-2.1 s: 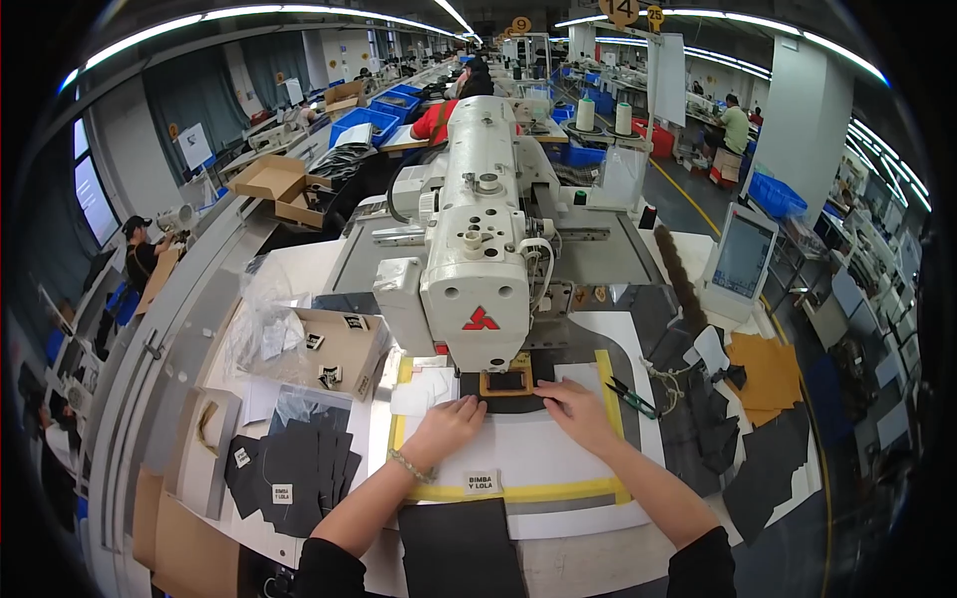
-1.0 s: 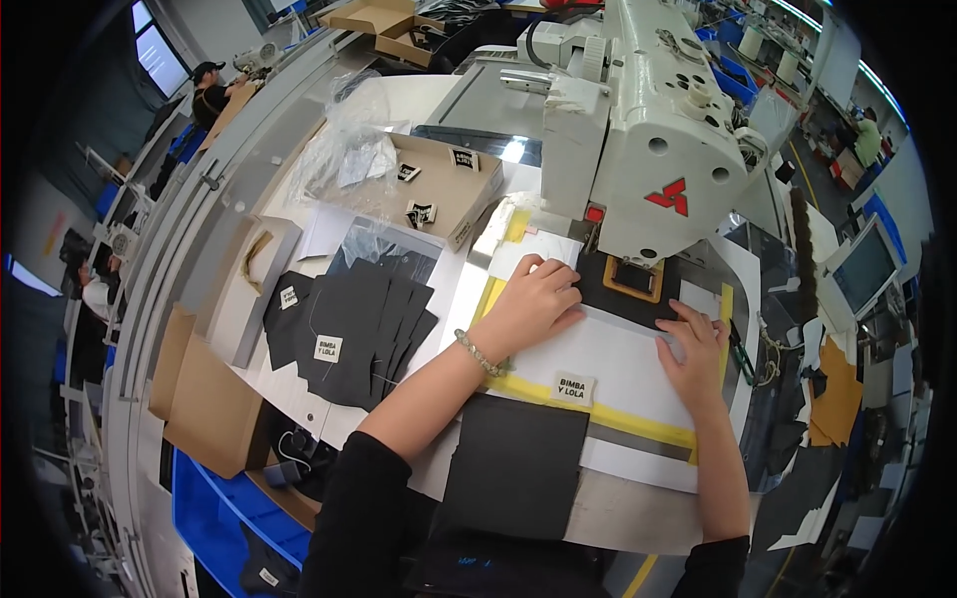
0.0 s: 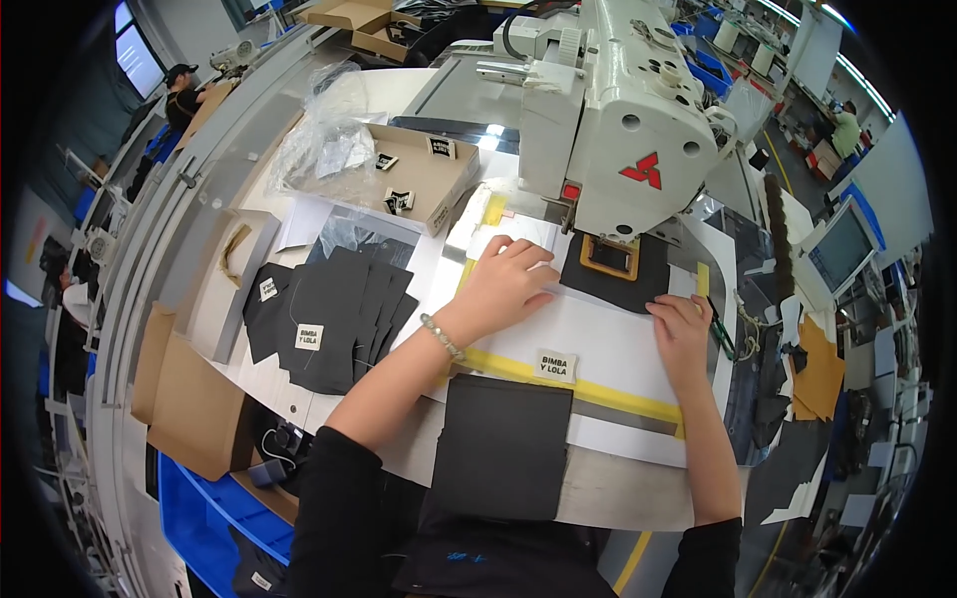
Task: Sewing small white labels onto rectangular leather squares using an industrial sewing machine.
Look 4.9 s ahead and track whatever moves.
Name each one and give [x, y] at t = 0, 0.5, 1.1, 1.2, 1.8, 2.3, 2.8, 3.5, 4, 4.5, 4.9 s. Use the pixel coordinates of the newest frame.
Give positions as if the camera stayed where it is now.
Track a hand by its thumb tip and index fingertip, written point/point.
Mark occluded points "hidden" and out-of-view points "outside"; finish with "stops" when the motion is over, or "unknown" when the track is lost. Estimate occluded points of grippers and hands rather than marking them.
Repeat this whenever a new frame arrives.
black leather square: [613, 271] [668, 368] [667, 379] stops
left hand: [546, 297]/[550, 283] [462, 460]/[471, 448] [489, 515]/[496, 491] [489, 516]/[497, 493] [484, 517]/[490, 497] [473, 514]/[481, 496] [474, 513]/[482, 499] [477, 509]/[482, 496] [485, 511]/[489, 500] [487, 512]/[497, 498] [463, 496]/[455, 466]
right hand: [659, 320]/[653, 312] [701, 436]/[699, 431] [694, 452]/[689, 446] [694, 454]/[688, 447] [689, 458]/[681, 449] [679, 460]/[674, 448] [676, 462]/[670, 449] [655, 458]/[666, 439] [578, 505]/[583, 493] [530, 519]/[535, 500] [543, 504]/[538, 491]

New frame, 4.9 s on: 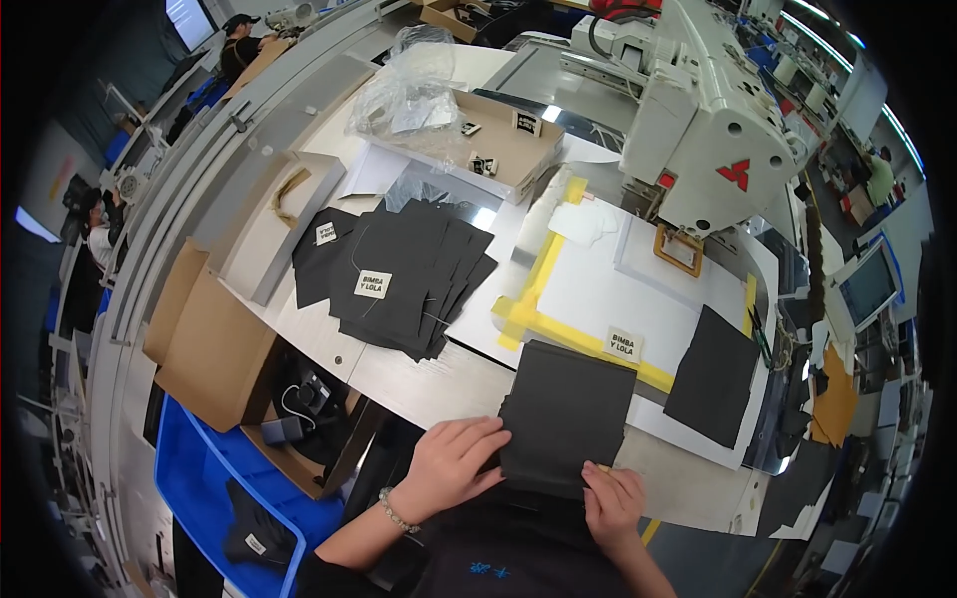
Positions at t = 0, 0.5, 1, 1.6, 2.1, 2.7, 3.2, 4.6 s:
black leather square: [568, 419] [595, 416] [596, 416] [582, 420] [560, 424] [567, 418] [558, 414] [571, 424]
left hand: [509, 472]/[509, 438] [514, 463]/[505, 414] [519, 462]/[519, 413] [539, 462]/[552, 416] [479, 429]/[517, 414] [527, 504]/[535, 441] [514, 489]/[517, 430] [537, 538]/[569, 460]
right hand: [581, 489]/[581, 473] [627, 471]/[626, 467] [635, 474]/[638, 460] [618, 485]/[617, 467] [589, 499]/[570, 486] [567, 470]/[570, 449] [550, 441]/[532, 421] [552, 517]/[580, 451]

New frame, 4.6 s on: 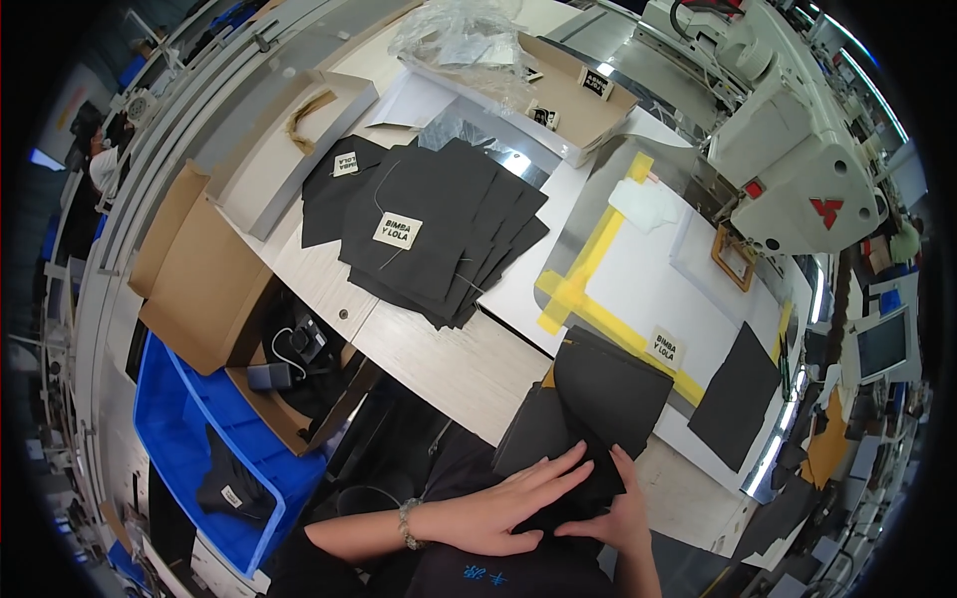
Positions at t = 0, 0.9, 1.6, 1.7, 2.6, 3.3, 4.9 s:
black leather square: [601, 426] [628, 464] [753, 395] [749, 395] [745, 420] stops
black leather square with yellow back: hidden [622, 432] [622, 432] [622, 432] [594, 424] [580, 418] [608, 451]
left hand: [540, 538]/[590, 462] [570, 466]/[586, 413] [675, 386]/[707, 307] [633, 373]/[668, 312] [531, 375]/[531, 359] [546, 322]/[536, 318] [549, 415]/[556, 424]
right hand: [555, 513]/[597, 450] [573, 508]/[569, 499] [695, 434]/[727, 388] [694, 435]/[723, 389] [678, 457]/[721, 417] [613, 417]/[654, 375] [615, 445]/[617, 439]

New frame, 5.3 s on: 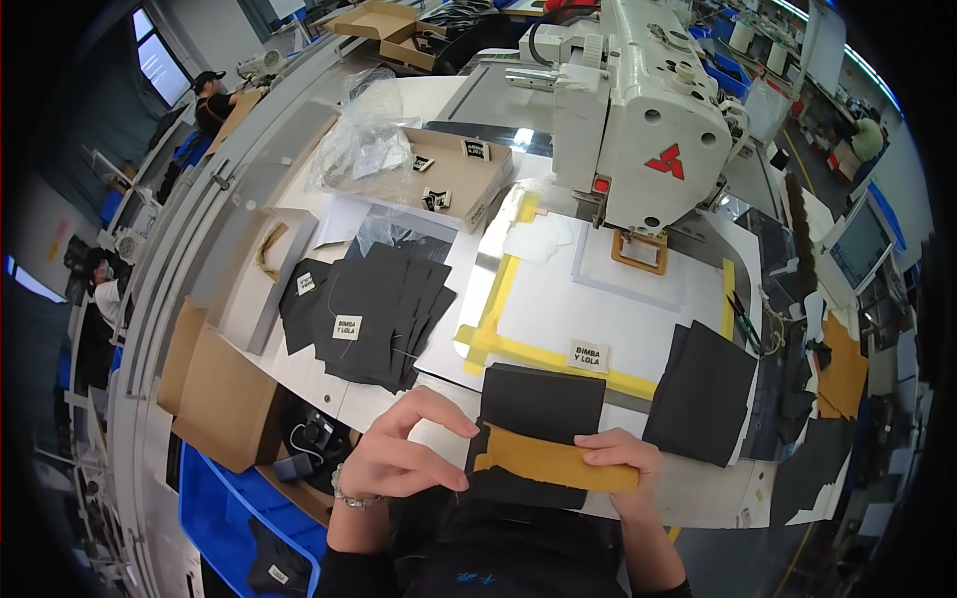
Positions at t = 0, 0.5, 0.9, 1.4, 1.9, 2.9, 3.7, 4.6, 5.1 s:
black leather square with yellow back: [553, 460] [549, 482] [567, 510] [705, 392] [700, 394] [698, 394] [687, 415] stops
black leather square: [541, 407] [541, 407] [541, 407] [541, 407] [541, 407] [541, 407] [552, 430] [569, 514] [721, 379]
left hand: [460, 479]/[457, 486] [424, 519]/[414, 529] [501, 468]/[514, 476] [552, 417]/[576, 376] [531, 408]/[543, 373] [531, 406]/[547, 378] [536, 397]/[542, 385] [533, 509]/[544, 509] [665, 404]/[691, 384]
right hand: [584, 462]/[584, 458] [585, 501]/[585, 484] [626, 487]/[619, 474] [746, 369]/[742, 361] [739, 373]/[736, 364] [746, 376]/[766, 347] [607, 430]/[599, 408] [577, 529]/[581, 525] [737, 398]/[752, 355]

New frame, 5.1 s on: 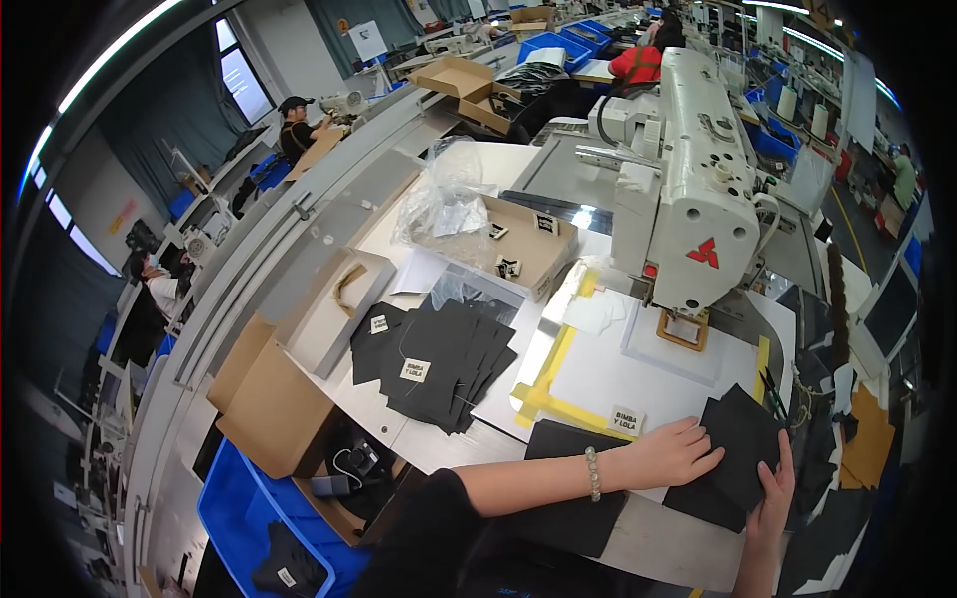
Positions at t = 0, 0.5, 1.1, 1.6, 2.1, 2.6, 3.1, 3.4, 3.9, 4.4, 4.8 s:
black leather square: [742, 446] [744, 440] [735, 442] [729, 437] [728, 396] [734, 376] [723, 366] [683, 345] [674, 341] stops
left hand: [691, 468]/[716, 451] [710, 470]/[735, 451] [717, 457]/[746, 439] [666, 458]/[680, 453] [670, 418]/[684, 412] [669, 396]/[686, 390] [658, 380]/[675, 371] [630, 368]/[645, 356] [624, 363]/[638, 348] [621, 367]/[621, 349] [622, 368]/[622, 353]
right hand: [759, 466]/[779, 426] [764, 461]/[780, 423] [766, 465]/[764, 440] [739, 485]/[769, 423] [744, 431]/[762, 390] [746, 410]/[774, 362] [736, 392]/[764, 350] [716, 373]/[733, 332] [697, 388]/[694, 373] [699, 392]/[698, 376] [711, 389]/[705, 380]

